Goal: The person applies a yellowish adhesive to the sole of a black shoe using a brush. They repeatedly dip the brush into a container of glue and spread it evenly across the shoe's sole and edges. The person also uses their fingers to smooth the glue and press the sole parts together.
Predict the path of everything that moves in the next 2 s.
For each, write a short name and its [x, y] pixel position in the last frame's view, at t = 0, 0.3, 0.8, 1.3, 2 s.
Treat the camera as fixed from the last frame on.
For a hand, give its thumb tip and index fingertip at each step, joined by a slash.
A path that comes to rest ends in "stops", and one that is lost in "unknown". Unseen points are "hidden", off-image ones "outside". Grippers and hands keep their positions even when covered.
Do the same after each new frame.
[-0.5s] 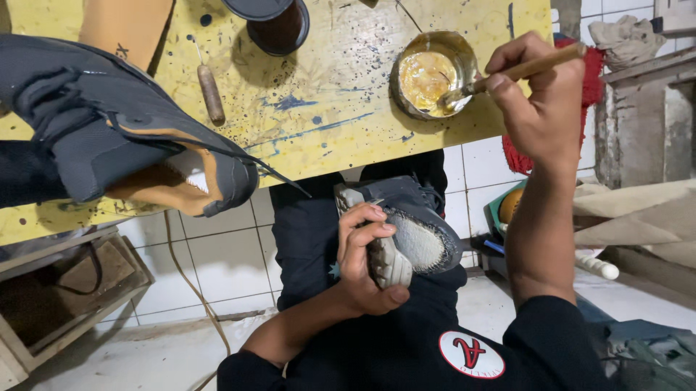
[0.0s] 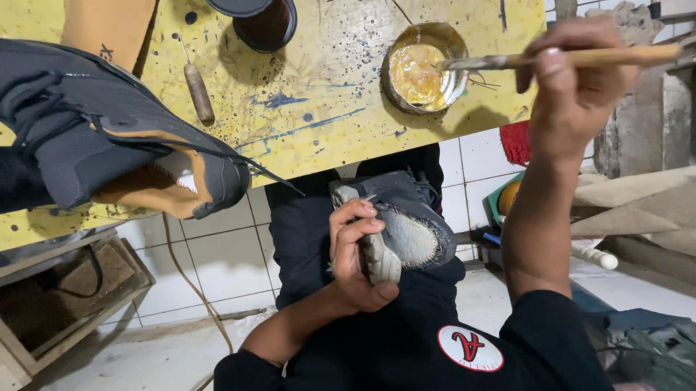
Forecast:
wooden-handled glue brush: [560, 59] [581, 56] [546, 223] [536, 268] [483, 237]
left hand: [391, 289]/[380, 226] [384, 286]/[376, 223] [415, 300]/[397, 239] [425, 305]/[405, 245] [426, 310]/[406, 249]
right hand: [546, 40]/[536, 49] [598, 41]/[595, 49] [556, 220]/[546, 220] [501, 253]/[500, 253] [462, 234]/[475, 247]

